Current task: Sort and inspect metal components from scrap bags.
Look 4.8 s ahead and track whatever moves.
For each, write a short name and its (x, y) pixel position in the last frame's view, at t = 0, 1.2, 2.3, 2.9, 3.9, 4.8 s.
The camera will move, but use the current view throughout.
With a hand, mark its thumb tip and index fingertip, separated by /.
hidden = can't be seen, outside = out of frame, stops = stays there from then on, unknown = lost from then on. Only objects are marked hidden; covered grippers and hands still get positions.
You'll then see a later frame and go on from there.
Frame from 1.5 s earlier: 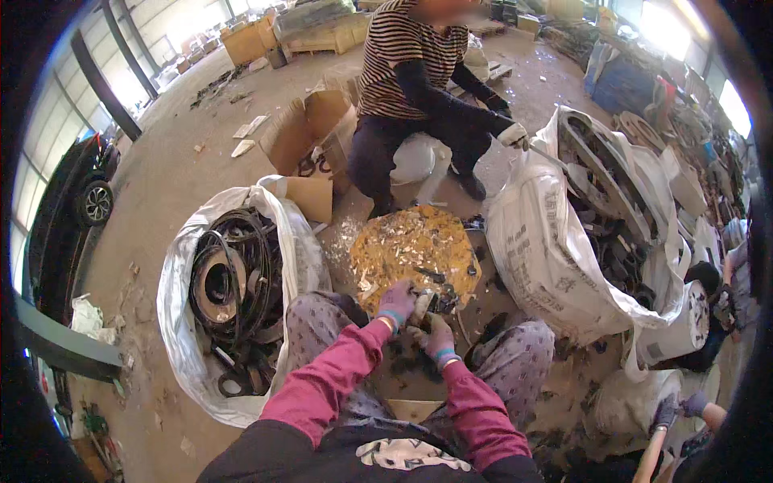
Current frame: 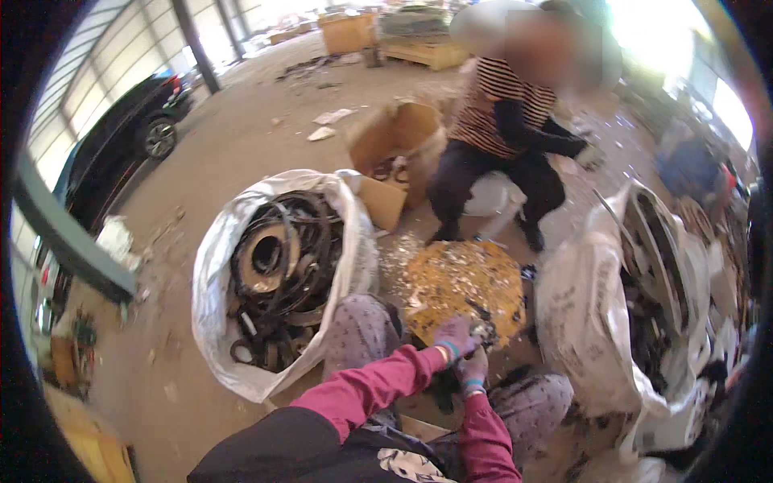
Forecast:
metal bearing ring: (479, 331) (467, 335) (460, 337) (467, 342) (470, 338) (463, 329)
left hand: (480, 338)/(467, 328) (471, 329)/(460, 328) (448, 328)/(449, 330) (451, 327)/(449, 332) (459, 340)/(460, 335) (450, 337)/(455, 331)
right hand: (458, 352)/(468, 344) (450, 352)/(464, 348) (449, 352)/(466, 346) (453, 351)/(473, 343) (454, 349)/(481, 337) (474, 337)/(471, 331)

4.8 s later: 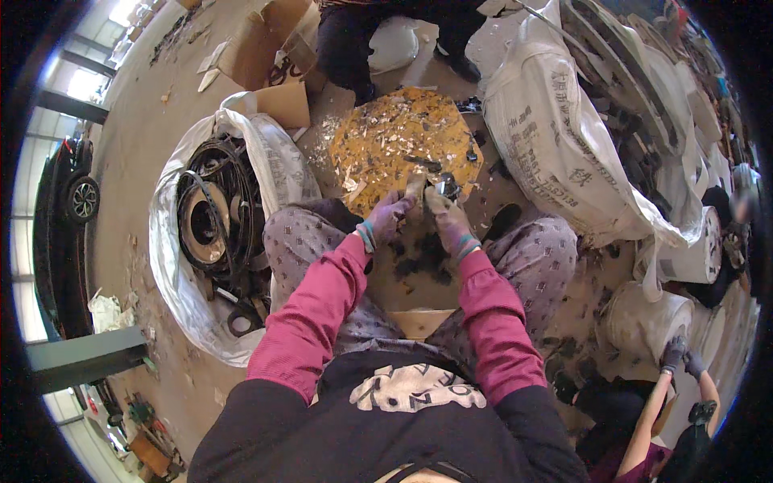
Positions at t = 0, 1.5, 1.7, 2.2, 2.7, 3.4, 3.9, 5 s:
small scraping knife: hidden (448, 203) (444, 199) (445, 203) (448, 211) (434, 197) (433, 196) (427, 174)
left hand: (404, 208)/(407, 198) (412, 221)/(420, 204) (417, 213)/(424, 197) (423, 212)/(420, 193) (422, 224)/(421, 213) (426, 221)/(386, 176) (422, 220)/(389, 176) (419, 218)/(388, 174)
right hand: (431, 198)/(426, 192) (449, 219)/(454, 196) (447, 217)/(450, 194) (441, 211)/(438, 197) (445, 217)/(444, 205) (440, 196)/(439, 194) (440, 194)/(438, 193) (432, 175)/(437, 169)

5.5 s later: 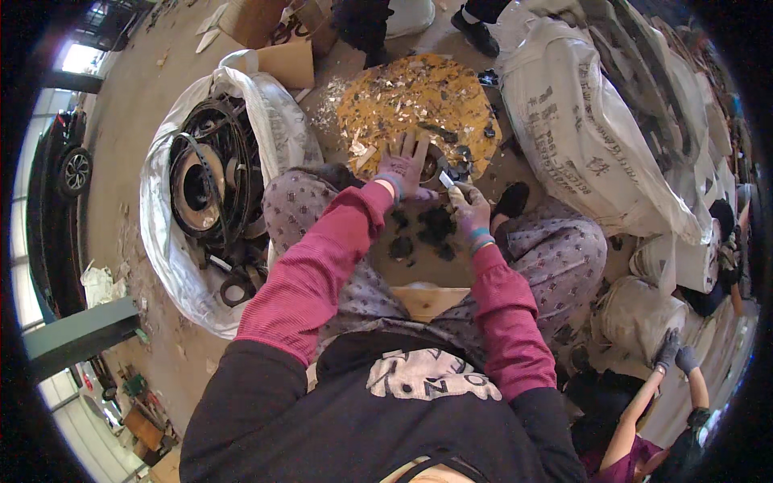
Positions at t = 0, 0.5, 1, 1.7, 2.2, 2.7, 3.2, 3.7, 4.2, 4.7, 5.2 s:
small scraping knife: (451, 185) (448, 181) (453, 178) (459, 172) (462, 169) (463, 161) (452, 185) (456, 178) (450, 178) (450, 169) (457, 161)
left hand: (426, 197)/(426, 136) (435, 191)/(420, 138) (433, 191)/(419, 136) (434, 193)/(419, 138) (434, 193)/(421, 140) (434, 195)/(423, 141) (430, 195)/(423, 142) (432, 197)/(424, 141) (429, 194)/(420, 138) (430, 198)/(421, 142) (447, 167)/(429, 164)
right hand: (453, 188)/(453, 183) (451, 184)/(443, 188) (457, 178)/(459, 179) (467, 176)/(459, 183) (467, 173)/(460, 177) (466, 164)/(458, 173) (458, 187)/(453, 197) (462, 178)/(465, 184) (456, 178)/(451, 187) (457, 166)/(464, 171) (463, 168)/(466, 152)

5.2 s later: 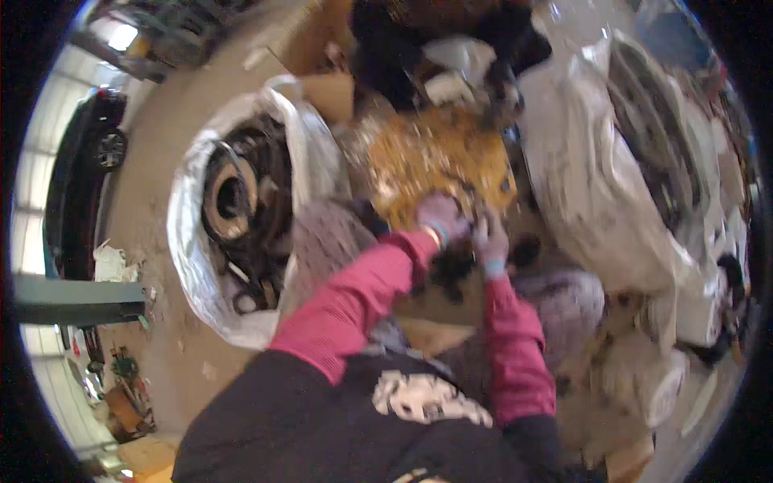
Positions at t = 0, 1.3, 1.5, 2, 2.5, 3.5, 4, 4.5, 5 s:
metal bearing ring: (452, 213) (480, 211) (484, 221) (481, 225) stops
small scraping knife: (478, 213) (481, 242) (482, 246) (476, 251) hidden hidden hidden hidden hidden
left hand: (468, 217)/(453, 213) (476, 209)/(469, 211) (478, 218)/(470, 220) (485, 224)/(472, 221) (479, 222)/(471, 220) (477, 226)/(470, 225) stops
right hand: (483, 220)/(488, 205) (472, 231)/(477, 223) (474, 237)/(482, 227) (470, 244)/(477, 234) (466, 244)/(473, 232) (473, 243)/(480, 232) stops

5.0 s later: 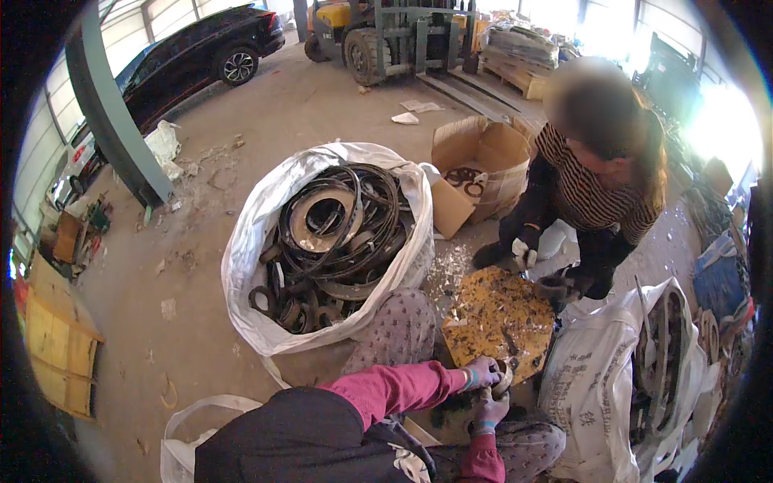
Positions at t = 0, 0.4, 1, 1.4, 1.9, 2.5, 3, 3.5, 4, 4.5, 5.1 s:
metal bearing ring: (500, 374) (500, 375) (501, 375) (500, 377) (493, 370) (495, 370) (500, 367) (499, 368) (496, 370) (494, 367) (493, 357)
left hand: (500, 378)/(495, 374) (500, 376)/(494, 372) (501, 376)/(495, 374) (497, 378)/(494, 376) (485, 366)/(481, 365) (463, 338)/(465, 341) (501, 365)/(501, 365) (506, 353)/(516, 360) (493, 371)/(494, 370) (497, 369)/(484, 370) (486, 352)/(491, 351)
right hand: (487, 388)/(496, 382) (488, 387)/(496, 384) (489, 386)/(496, 383) (487, 390)/(496, 387) (489, 382)/(498, 382) (488, 375)/(498, 372) (498, 379)/(509, 373) (520, 376)/(513, 367) (508, 377)/(501, 371) (503, 376)/(498, 376) (509, 374)/(504, 366)

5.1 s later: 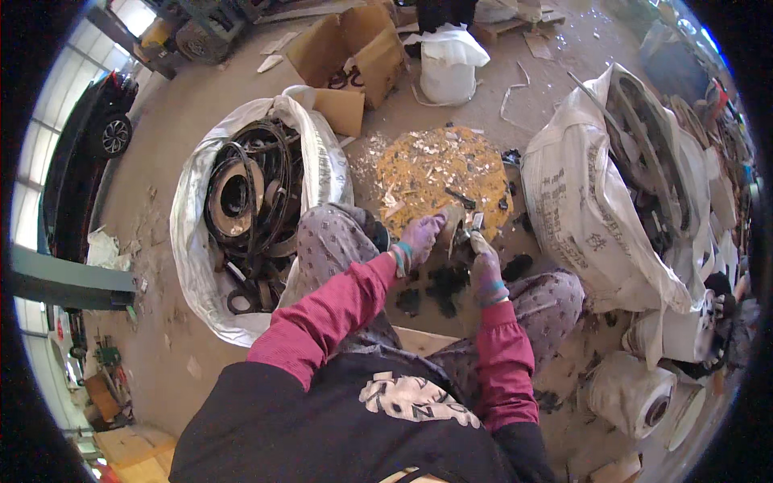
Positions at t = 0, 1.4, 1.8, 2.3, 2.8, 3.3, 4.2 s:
metal bearing ring: (449, 226) (435, 197) (437, 215) (437, 215) (437, 215) (437, 215) hidden
small scraping knife: (476, 226) (468, 270) (481, 201) (471, 192) (518, 118) hidden hidden
left hand: (440, 224)/(447, 221) (435, 216)/(433, 207) (427, 165)/(418, 147) (403, 176)/(400, 168) (227, 198)/(224, 185) (173, 221)/(174, 214) (205, 124)/(207, 135)
right hand: (474, 236)/(466, 230) (457, 281)/(461, 270) (482, 207)/(483, 198) (454, 212)/(475, 194) (515, 132)/(513, 108) (539, 74)/(548, 58) (413, 30)/(418, 31)

